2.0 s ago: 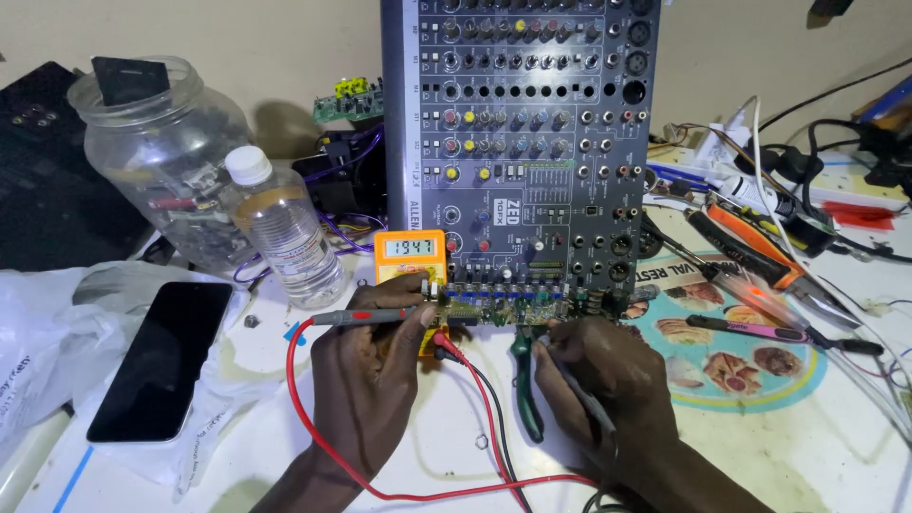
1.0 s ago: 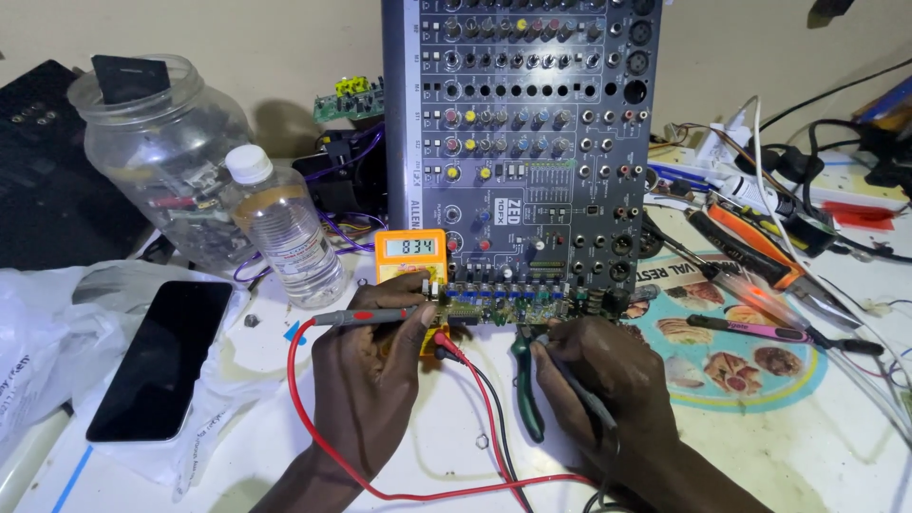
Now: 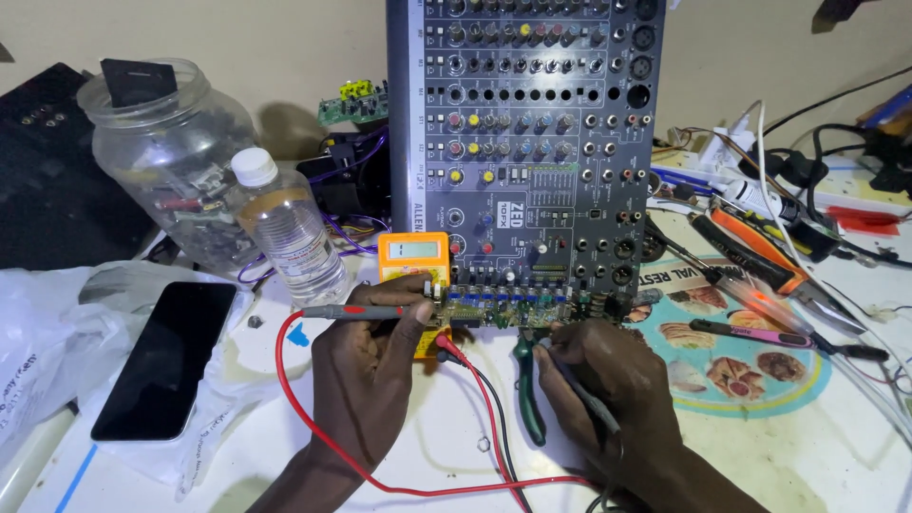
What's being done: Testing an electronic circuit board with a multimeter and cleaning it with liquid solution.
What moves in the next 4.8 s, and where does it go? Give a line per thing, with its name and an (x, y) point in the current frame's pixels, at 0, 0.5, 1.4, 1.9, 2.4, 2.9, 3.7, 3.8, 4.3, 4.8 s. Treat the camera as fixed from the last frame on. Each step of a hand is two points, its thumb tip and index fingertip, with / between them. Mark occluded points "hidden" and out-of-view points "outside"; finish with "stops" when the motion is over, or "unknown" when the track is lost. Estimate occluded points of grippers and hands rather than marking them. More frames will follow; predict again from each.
black and grey multimeter probe: (577, 386) (580, 384) (578, 382) (577, 388) (577, 383) (561, 387) (561, 389) (561, 389) (561, 392) (557, 385)
right hand: (539, 355)/(564, 368) (546, 351)/(565, 370) (544, 352)/(562, 363) (541, 360)/(564, 376) (540, 352)/(559, 366) (526, 351)/(552, 369) (527, 357)/(552, 372) (526, 357)/(554, 376) (517, 356)/(542, 367) (515, 351)/(534, 358)

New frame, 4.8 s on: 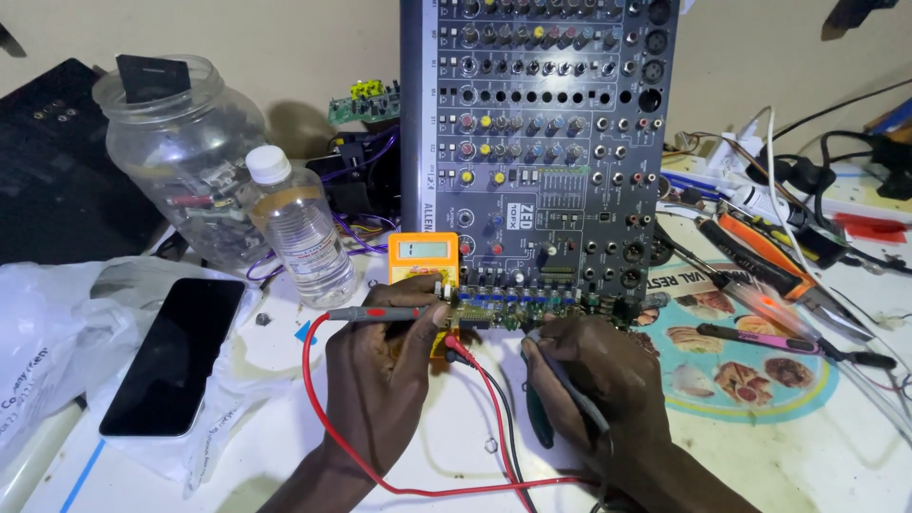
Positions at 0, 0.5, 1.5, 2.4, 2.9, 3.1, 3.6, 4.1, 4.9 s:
long green circuit board: (537, 309) (539, 310) (538, 310) (530, 310) (535, 302) (534, 304) (538, 307) (606, 229) (480, 342)
red and grey multimeter probe: (378, 313) (380, 315) (371, 314) (354, 319) (357, 322) (355, 331) (361, 351) (381, 417) hidden
black and grey multimeter probe: (570, 388) (571, 385) (731, 243) (719, 255) (710, 265) stops
left hand: (437, 307)/(439, 297) (440, 310)/(438, 305) (437, 308)/(437, 297) (424, 304)/(429, 301) (426, 300)/(427, 297) (421, 299)/(430, 296) (432, 308)/(435, 300) (407, 351)/(453, 365) (457, 339)/(461, 319)
right hand: (527, 353)/(545, 360) (527, 350)/(552, 363) (729, 290)/(716, 260) (595, 348)/(610, 289) (605, 327)/(606, 276) (601, 329)/(600, 299) (602, 330)/(603, 296) (670, 274)/(668, 288) (662, 311)/(648, 315)

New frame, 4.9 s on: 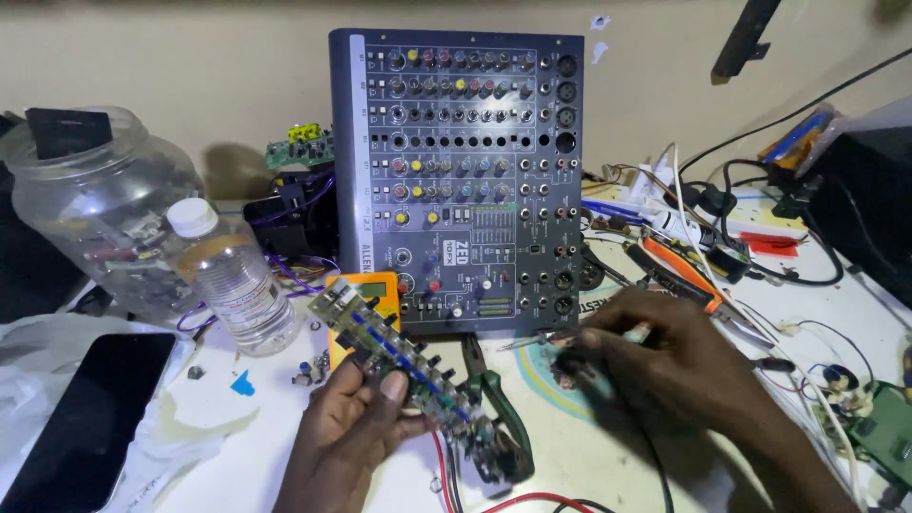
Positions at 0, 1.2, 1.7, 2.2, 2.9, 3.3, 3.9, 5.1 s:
long green circuit board: (420, 382) (444, 415) (465, 405) (498, 385) (531, 360) (512, 375) (505, 349) (505, 375)
clear plastic bottle with white cap: (237, 284) (237, 284) (237, 284) (237, 284) (237, 284) (222, 284) (460, 400) (672, 276)
pink and black toothbrush: hidden hidden hidden (698, 279) (604, 296) (584, 320) (575, 317) (750, 269)
left hand: (396, 381)/(401, 359) (426, 402)/(402, 365) (443, 380)/(435, 348) (523, 447)/(508, 345) (287, 288)/(258, 257) (258, 275)/(188, 259) (485, 441)/(461, 352) (455, 411)/(441, 387)
right hand: (588, 339)/(577, 342) (643, 309)/(656, 285) (647, 315)/(657, 310) (755, 251)/(682, 244) (581, 364)/(592, 323) (552, 381)/(560, 351) (538, 372)/(551, 337) (703, 324)/(698, 257)

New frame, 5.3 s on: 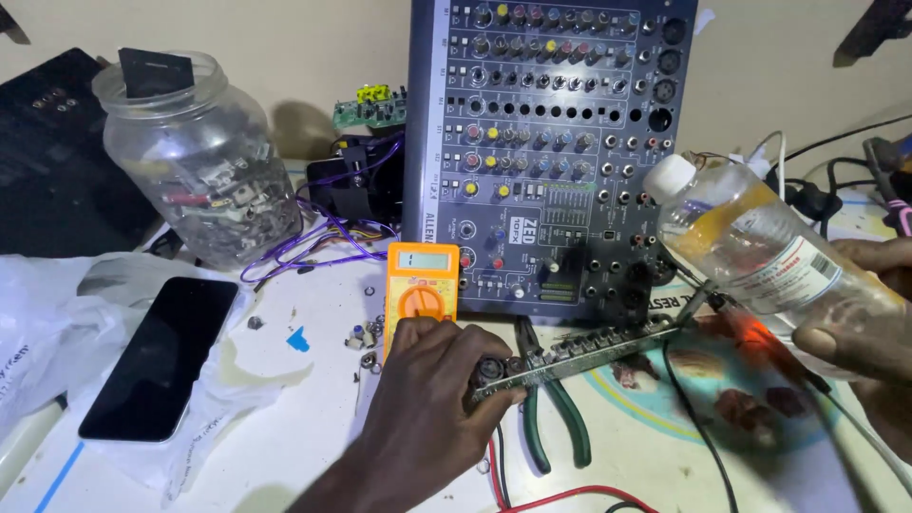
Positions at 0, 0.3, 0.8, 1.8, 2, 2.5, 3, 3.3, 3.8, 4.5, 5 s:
clear plastic bottle with white cap: (770, 268) (801, 268) (762, 296) (782, 295) (779, 292) (788, 290) (801, 289) (812, 285) (830, 280) (851, 279) (868, 277)
right hand: (802, 331)/(785, 269) (794, 327)/(754, 290) (753, 330)/(770, 255) (746, 325)/(771, 278) (753, 319)/(773, 265) (762, 313)/(791, 293) (782, 308)/(823, 324) (787, 299)/(837, 307) (805, 290)/(838, 288) (817, 288)/(853, 271) (838, 284)/(890, 291)

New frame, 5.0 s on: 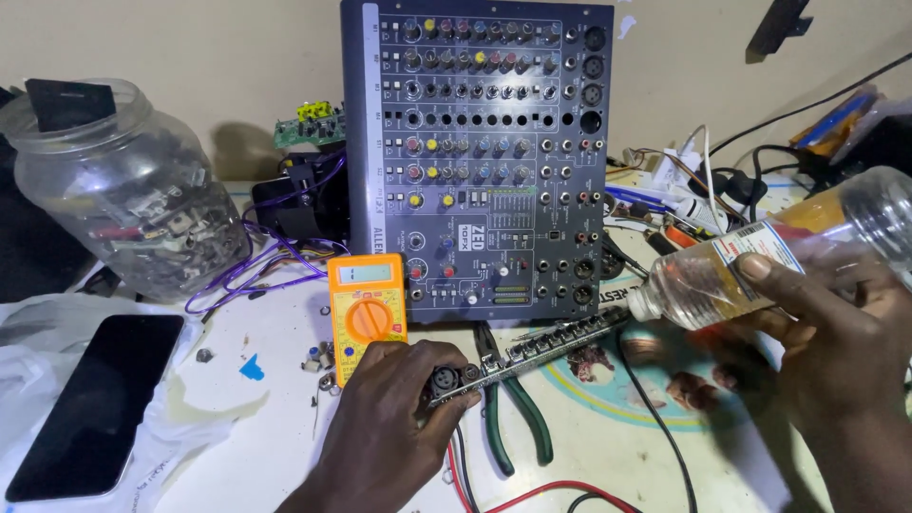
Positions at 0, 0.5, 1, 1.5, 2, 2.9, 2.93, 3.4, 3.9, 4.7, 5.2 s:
clear plastic bottle with white cap: (781, 256) (829, 242) (873, 247) (764, 217) (620, 378) (224, 271) (222, 273) (220, 283) stops
pink and black toothbrush: hidden hidden hidden hidden hidden (605, 299) (605, 300) (611, 285) (606, 263) (577, 338) (569, 334)
left hand: (475, 401)/(463, 367) (477, 400)/(464, 367) (477, 399)/(463, 370) (473, 398)/(461, 364) (487, 435)/(475, 311) (281, 290)/(190, 253) (279, 288)/(185, 254) (488, 400)/(460, 325) (469, 370)/(475, 331) (476, 373)/(472, 346) (474, 373)/(472, 343)
right hand: (756, 265)/(800, 268) (873, 233)/(843, 227) outside/(868, 253) (767, 278)/(812, 224) (662, 411)/(696, 300) (556, 389)/(543, 349) (557, 390)/(543, 349) (541, 395)/(535, 361) (615, 355)/(581, 262) (604, 365)/(575, 332) (591, 349)/(571, 320)

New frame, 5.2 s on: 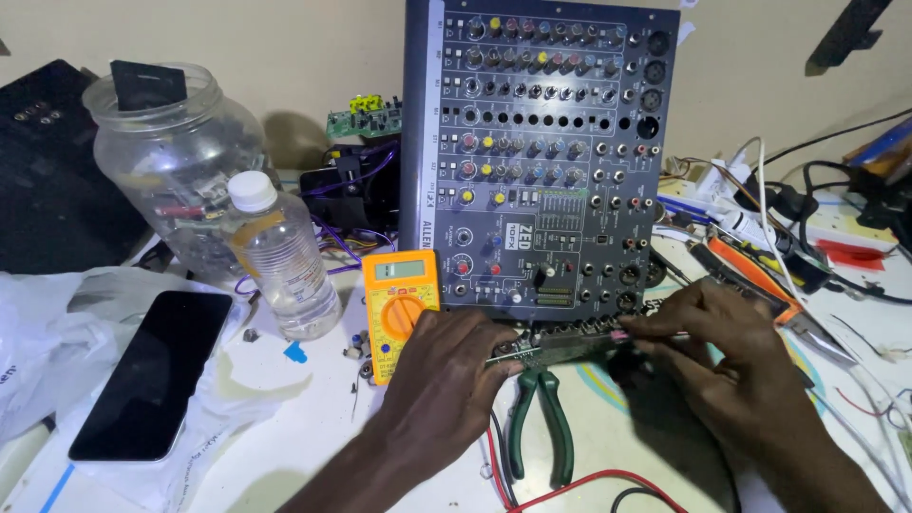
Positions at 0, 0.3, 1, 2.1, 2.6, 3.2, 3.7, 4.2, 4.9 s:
long green circuit board: (567, 342) (567, 342) (560, 344) (564, 354) (570, 360) (569, 364) (571, 364) (571, 357) (565, 351)
pink and black toothbrush: (618, 336) (674, 326) (614, 336) (669, 327) (637, 336) (618, 342) (624, 341) (610, 358) (619, 337)
right hand: (642, 352)/(622, 322) (682, 339)/(679, 329) (635, 340)/(632, 326) (687, 336)/(685, 322) (658, 343)/(649, 325) (643, 345)/(635, 337) (647, 347)/(642, 338) (630, 359)/(629, 340) (641, 341)/(643, 326)

